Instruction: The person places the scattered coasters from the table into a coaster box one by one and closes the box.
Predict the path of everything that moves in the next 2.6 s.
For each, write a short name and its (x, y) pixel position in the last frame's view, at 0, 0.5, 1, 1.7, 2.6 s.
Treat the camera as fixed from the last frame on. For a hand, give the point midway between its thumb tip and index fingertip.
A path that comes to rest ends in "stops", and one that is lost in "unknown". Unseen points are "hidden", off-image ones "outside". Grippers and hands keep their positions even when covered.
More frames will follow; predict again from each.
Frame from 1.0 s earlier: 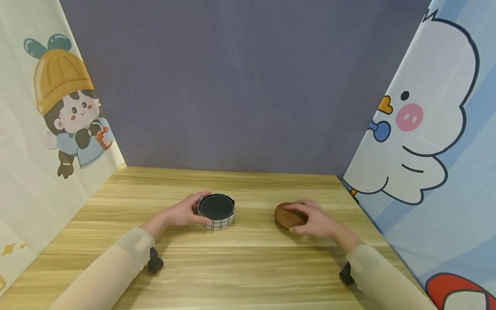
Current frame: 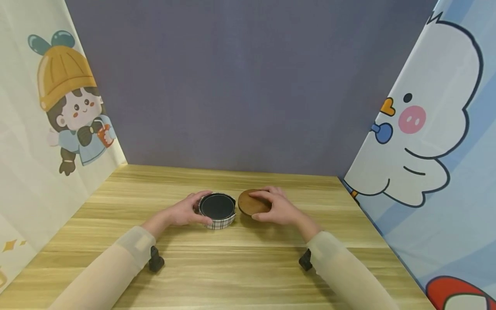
round brown coaster: (254, 202) (238, 204) (227, 206) (217, 204) (217, 204)
right hand: (253, 206) (236, 208) (226, 211) (216, 209) (217, 210)

